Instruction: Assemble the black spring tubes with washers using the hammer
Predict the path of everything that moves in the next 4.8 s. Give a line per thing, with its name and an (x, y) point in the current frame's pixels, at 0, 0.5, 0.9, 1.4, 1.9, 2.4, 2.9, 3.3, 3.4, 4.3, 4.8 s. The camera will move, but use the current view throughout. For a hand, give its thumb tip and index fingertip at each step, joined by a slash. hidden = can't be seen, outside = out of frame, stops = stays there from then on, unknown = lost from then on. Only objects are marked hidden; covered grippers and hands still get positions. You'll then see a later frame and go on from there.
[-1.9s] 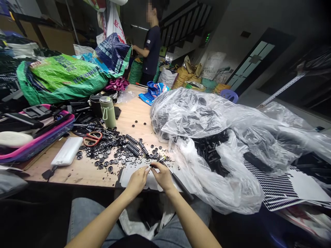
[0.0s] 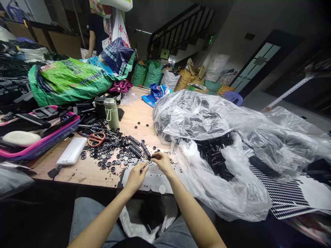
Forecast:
right hand: (153, 158)/(152, 155) (150, 165)/(147, 161) (154, 155)/(153, 153) (149, 165)/(147, 164) (154, 149)/(152, 147) (147, 163)/(147, 159) (152, 161)/(149, 157) (150, 160)/(148, 157) (149, 163)/(146, 159) (149, 156)/(148, 157) (148, 163)/(147, 162)

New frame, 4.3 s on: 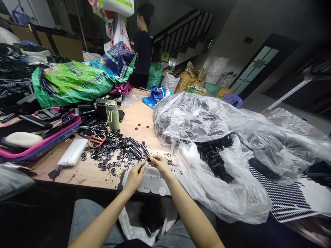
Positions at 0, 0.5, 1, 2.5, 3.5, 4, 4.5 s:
rod stacked with black washers: (141, 168) (143, 169) (140, 168) (147, 167) (146, 168) (142, 177) (143, 179)
black plastic tube housing: hidden hidden hidden hidden (156, 170) (146, 177) (145, 179)
left hand: (145, 167)/(147, 163) (146, 170)/(147, 162) (144, 169)/(146, 163) (150, 168)/(152, 160) (153, 170)/(152, 167) (145, 162)/(148, 163) (147, 165)/(150, 168)
right hand: (150, 158)/(149, 159) (149, 165)/(147, 164) (152, 162)/(150, 158) (153, 163)/(152, 160) (161, 160)/(158, 159) (145, 194)/(150, 159) (142, 192)/(147, 163)

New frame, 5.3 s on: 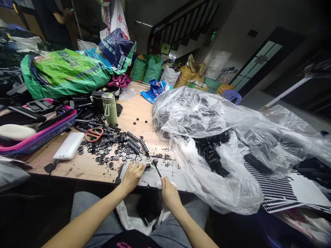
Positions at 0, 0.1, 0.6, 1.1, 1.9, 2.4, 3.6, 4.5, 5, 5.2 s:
small hammer with black handle: (161, 177) (162, 175) (159, 173) (175, 181) (175, 181) (175, 181) (175, 181) (141, 181) (168, 169) (169, 170)
rod stacked with black washers: (143, 167) (143, 168) (146, 174) hidden hidden hidden hidden hidden hidden hidden
black plastic tube housing: (146, 167) (147, 167) (149, 174) hidden hidden hidden hidden hidden hidden hidden
rod stacked with black washers: (133, 147) (133, 147) (133, 147) (133, 146) (143, 170) (149, 170) (145, 168) hidden hidden hidden
black plastic tube housing: hidden hidden hidden hidden hidden (155, 166) (148, 167) hidden hidden hidden
left hand: (140, 172)/(147, 166) (146, 175)/(149, 166) (148, 173)/(151, 169) (137, 146)/(135, 142) (153, 161)/(152, 167) (154, 162)/(154, 161) (143, 171)/(148, 163) (148, 177)/(152, 166) unknown
right hand: (164, 178)/(163, 184) (162, 178)/(161, 184) (161, 174)/(161, 180) (180, 157)/(180, 157) unknown

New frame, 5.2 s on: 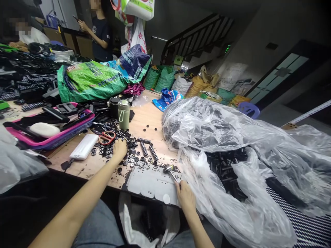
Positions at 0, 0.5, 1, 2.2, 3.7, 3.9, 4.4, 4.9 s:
small hammer with black handle: (177, 183) (176, 182) (175, 179) (180, 191) stops
rod stacked with black washers: hidden hidden hidden hidden (143, 171) (139, 174) (138, 174) (127, 172)
left hand: (123, 144)/(125, 142) (114, 137)/(111, 137) (106, 123)/(108, 126) (146, 175)/(148, 174) (144, 174)/(148, 168) (143, 173)/(145, 171) (142, 175)/(145, 169) (132, 170)/(133, 167)
right hand: (177, 182)/(180, 188) (175, 182)/(179, 188) (175, 182)/(178, 187) (152, 162)/(150, 163) (153, 168)/(152, 164) (154, 164)/(152, 161) (145, 170)/(145, 167) (141, 160)/(139, 156)

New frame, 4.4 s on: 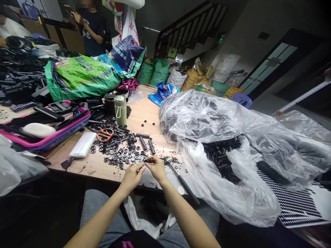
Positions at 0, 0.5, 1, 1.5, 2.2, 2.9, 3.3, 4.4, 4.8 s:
rod stacked with black washers: (140, 167) (129, 166) (129, 166) (125, 166) (128, 166) (126, 163) (125, 164) (126, 166) (123, 165)
left hand: (144, 168)/(146, 163) (134, 164)/(135, 161) (134, 165)/(135, 160) (130, 164)/(130, 162) (133, 165)/(134, 160) (130, 163)/(131, 157) (129, 164)/(131, 157) (130, 165)/(131, 157) (127, 164)/(128, 159)
right hand: (147, 163)/(146, 161) (142, 154)/(139, 151) (135, 162)/(135, 159) (135, 155)/(134, 154) (135, 161)/(133, 158) (135, 156)/(133, 153) (132, 163)/(128, 161) (133, 163)/(131, 159) (129, 159)/(129, 158)

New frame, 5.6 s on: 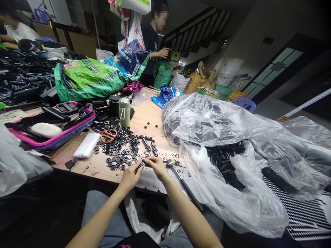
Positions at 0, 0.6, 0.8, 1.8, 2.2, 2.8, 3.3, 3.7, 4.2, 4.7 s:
small hammer with black handle: (184, 185) (184, 185) (184, 185) (184, 185) (184, 185) (184, 185) (184, 185) (184, 185) (172, 185) (165, 180)
rod stacked with black washers: (139, 167) (146, 168) (150, 165) (155, 181) (156, 170) (154, 176) (153, 178) (157, 173) (155, 172) hidden
black plastic tube housing: hidden hidden hidden (170, 177) (163, 167) (158, 176) (156, 177) (159, 172) (158, 172) hidden
left hand: (142, 167)/(143, 160) (150, 168)/(151, 161) (152, 166)/(153, 158) (168, 172)/(166, 176) (164, 172)/(162, 173) (157, 162)/(160, 163) (157, 164)/(160, 164) (153, 176)/(160, 170) (154, 177)/(159, 171) (158, 180)/(161, 174)
right hand: (146, 160)/(144, 160) (153, 162)/(150, 162) (159, 162)/(157, 157) (179, 174)/(175, 170) (175, 166)/(164, 166) (153, 194)/(161, 161) (153, 192)/(157, 163) (167, 181)/(171, 170) (175, 185)/(174, 192) (166, 181)/(165, 187)

